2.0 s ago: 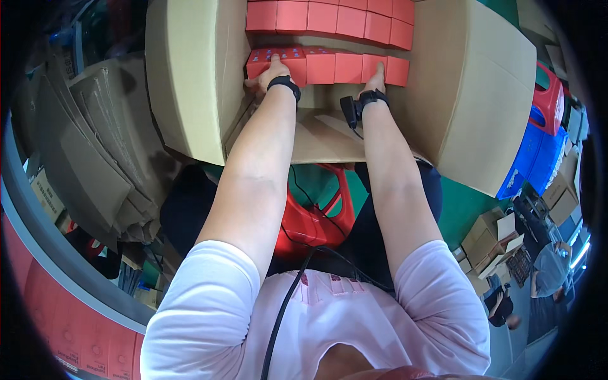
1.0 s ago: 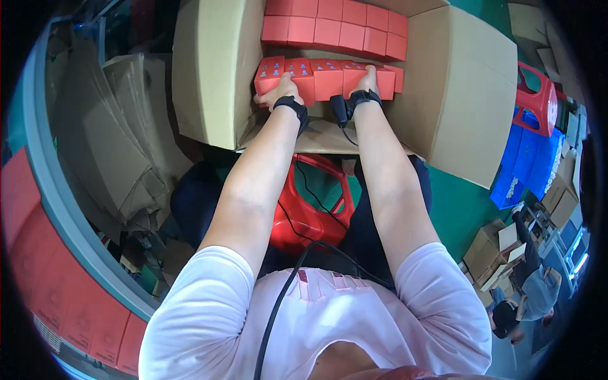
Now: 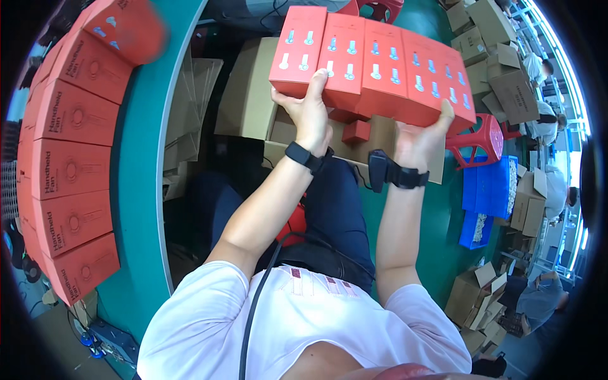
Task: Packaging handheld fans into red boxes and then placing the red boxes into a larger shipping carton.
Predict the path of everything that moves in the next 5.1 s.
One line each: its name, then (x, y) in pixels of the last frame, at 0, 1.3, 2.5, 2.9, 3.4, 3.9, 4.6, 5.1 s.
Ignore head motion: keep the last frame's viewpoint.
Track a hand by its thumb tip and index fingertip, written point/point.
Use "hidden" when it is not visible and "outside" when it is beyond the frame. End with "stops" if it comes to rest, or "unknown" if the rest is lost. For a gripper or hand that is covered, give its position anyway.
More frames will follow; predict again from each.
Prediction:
row of five red fan boxes: (382, 72) (343, 68) (204, 202) (148, 361) stops
red handheld fan box: (356, 132) (356, 132) (356, 132) (356, 132) (356, 132) (379, 116) (382, 50) (312, 45)
left hand: (323, 71)/(279, 76) (285, 208)/(224, 202) (319, 290)/(277, 318) (253, 349)/(229, 369) (361, 38)/(312, 15) (312, 40)/(289, 46) (406, 38)/(315, 4) (391, 86)/outside
right hand: (447, 102)/(439, 92) (444, 73)/(401, 26) (321, 29)/(273, 96) (304, 123)/(288, 131) (385, 66)/(387, 72) (372, 109)/(383, 113) (409, 55)/(408, 43) outside

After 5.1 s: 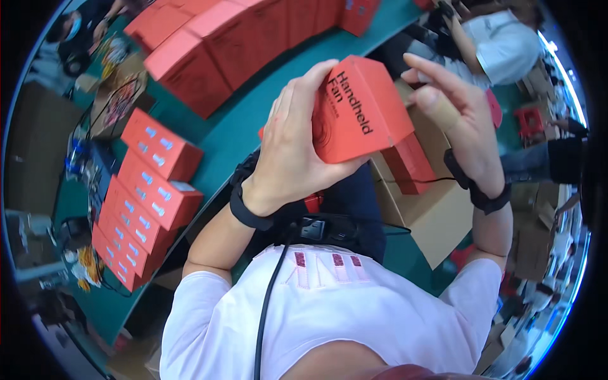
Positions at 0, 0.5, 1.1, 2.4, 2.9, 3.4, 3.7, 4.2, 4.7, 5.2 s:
red handheld fan box: (347, 112) (153, 88) (203, 116) (276, 107) (271, 99) (264, 104) (242, 95) (230, 105) (224, 107) (209, 122)
clear plastic tray: hidden hidden hidden hidden (293, 104) (296, 102) (275, 85) (286, 68) (289, 62) (308, 48)
white protective bag: hidden hidden hidden hidden hidden hidden hidden (281, 69) (285, 62) (294, 41)
gray handheld fan: hidden hidden hidden hidden hidden hidden hidden (282, 70) (286, 63) (294, 45)
left hand: (359, 149)/(337, 62) (295, 127)/(241, 59) (313, 140)/(284, 74) (296, 137)/(287, 81) (282, 136)/(257, 65) (289, 140)/(270, 71) (271, 117)/(249, 60) (267, 114)/(250, 65) (286, 84)/(261, 59) (296, 58)/(281, 16)
right hand: (411, 100)/(404, 63) (292, 86)/(283, 53) (311, 112)/(300, 79) (301, 96)/(283, 88) (335, 103)/(309, 99) (304, 119)/(281, 81) (276, 104)/(263, 88) (322, 71)/(312, 59) (298, 41)/(299, 37) (308, 22)/(297, 20)

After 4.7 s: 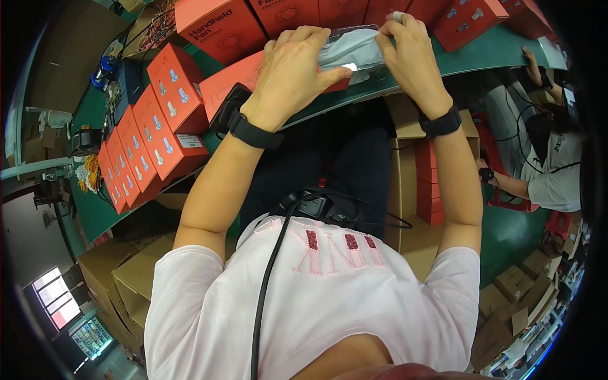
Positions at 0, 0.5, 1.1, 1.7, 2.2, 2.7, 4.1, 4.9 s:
red handheld fan box: (255, 81) (233, 92) stops
clear plastic tray: (356, 51) (381, 51) (374, 47) (374, 47) (374, 47) hidden hidden hidden
white protective bag: (353, 47) (372, 30) (283, 47) (295, 74) (307, 92) (325, 82) (335, 79) (353, 83)
gray handheld fan: (353, 49) (370, 34) (301, 62) (325, 127) (348, 137) (348, 125) (360, 121) (358, 141)
left hand: (344, 73)/(327, 33) (367, 50)/outside outside (232, 23)/(299, 6) (248, 60)/(302, 42) (270, 29)/(318, 23) (267, 32)/(314, 21) (284, 29)/(331, 24)
right hand: (379, 30)/(382, 25) (397, 17)/(385, 8) (437, 49)/(414, 38) (320, 134)/(311, 113) (333, 164)/(344, 118) (358, 142)/(357, 111) (375, 156)/(376, 114) (353, 190)/(374, 149)

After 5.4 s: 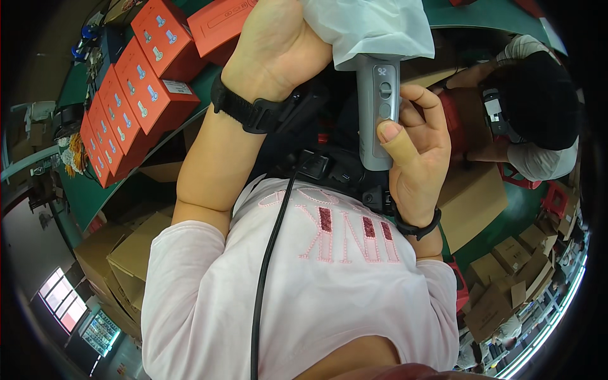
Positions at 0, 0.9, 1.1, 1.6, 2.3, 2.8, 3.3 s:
white protective bag: (371, 27) (366, 27) (368, 31) (386, 57) (393, 54) (392, 68) (365, 60)
gray handheld fan: (379, 74) (386, 91) (392, 97) (394, 106) (386, 117) (383, 121) (369, 132)
left hand: outside outside outside (354, 5)/(385, 14) (374, 19)/(398, 27) (372, 13)/(404, 23) (344, 27)/(385, 43)
right hand: (377, 127)/(397, 84) (388, 134)/(395, 86) (393, 135)/(403, 89) (402, 136)/(404, 104) (378, 152)/(403, 107) (378, 158)/(402, 109) (369, 143)/(382, 107)

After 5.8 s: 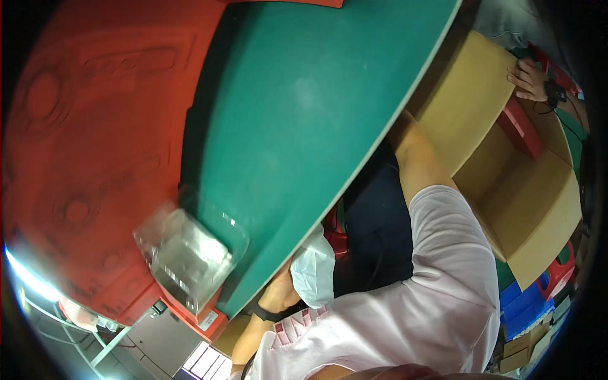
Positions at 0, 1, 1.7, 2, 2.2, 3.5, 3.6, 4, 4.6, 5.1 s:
white protective bag: (313, 266) (341, 238) (333, 295) (312, 313) (309, 328) (249, 358) (252, 364) (263, 375) (267, 375) outside
gray handheld fan: hidden hidden (337, 321) (325, 335) (320, 346) (308, 375) outside outside outside outside
red handheld fan box: hidden (391, 103) (521, 294) hidden hidden hidden hidden hidden hidden hidden
left hand: (286, 245)/(314, 240) (308, 233)/(347, 232) (305, 300)/(346, 286) (287, 316)/(323, 303) (279, 326)/(316, 318) (196, 348)/(201, 363) (194, 352)/(194, 370) (195, 362)/outside (206, 358)/outside (202, 366)/outside
right hand: (357, 88)/(366, 79) (397, 77)/(401, 66) unknown

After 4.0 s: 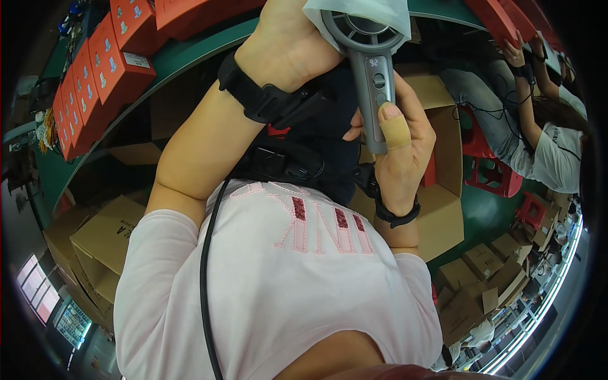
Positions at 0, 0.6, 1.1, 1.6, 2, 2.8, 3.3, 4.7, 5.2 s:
white protective bag: (359, 9) (361, 12) (370, 13) (378, 26) (400, 38) (450, 57) (463, 66) (467, 65) (459, 62)
gray handheld fan: (371, 65) (373, 71) (380, 75) (406, 74) (438, 96) (461, 112) (472, 123) (458, 89) (449, 86)
left hand: outside outside outside outside (387, 5)/(412, 19) (465, 69)/(457, 56) (464, 93)/(461, 70) (470, 47)/(468, 56) (463, 43)/(465, 54)
right hand: (382, 103)/(376, 67) (391, 111)/(367, 79) (385, 116)/(400, 69) (413, 109)/(449, 84) (445, 133)/(458, 106) (441, 127)/(498, 134) (455, 129)/(513, 141) (458, 103)/(464, 91) (455, 95)/(452, 87)

